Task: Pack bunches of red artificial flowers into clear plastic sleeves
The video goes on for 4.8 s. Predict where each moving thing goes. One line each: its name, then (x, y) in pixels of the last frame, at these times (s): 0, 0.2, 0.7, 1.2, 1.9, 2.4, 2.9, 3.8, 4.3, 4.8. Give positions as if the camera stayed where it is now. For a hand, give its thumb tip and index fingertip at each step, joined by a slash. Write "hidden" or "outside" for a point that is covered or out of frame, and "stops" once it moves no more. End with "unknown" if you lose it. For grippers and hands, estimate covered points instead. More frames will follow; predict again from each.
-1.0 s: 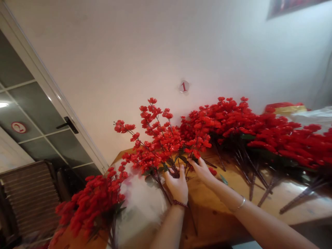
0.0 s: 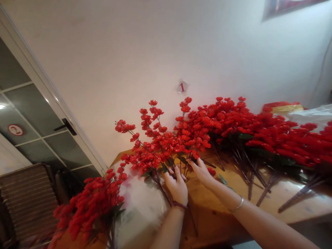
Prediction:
left hand: (175, 166)/(173, 173) (176, 166)/(174, 174) (176, 166)/(174, 174) (176, 165)/(174, 174) (176, 165)/(175, 174) (176, 166)/(175, 173) (184, 166)/(177, 171) stops

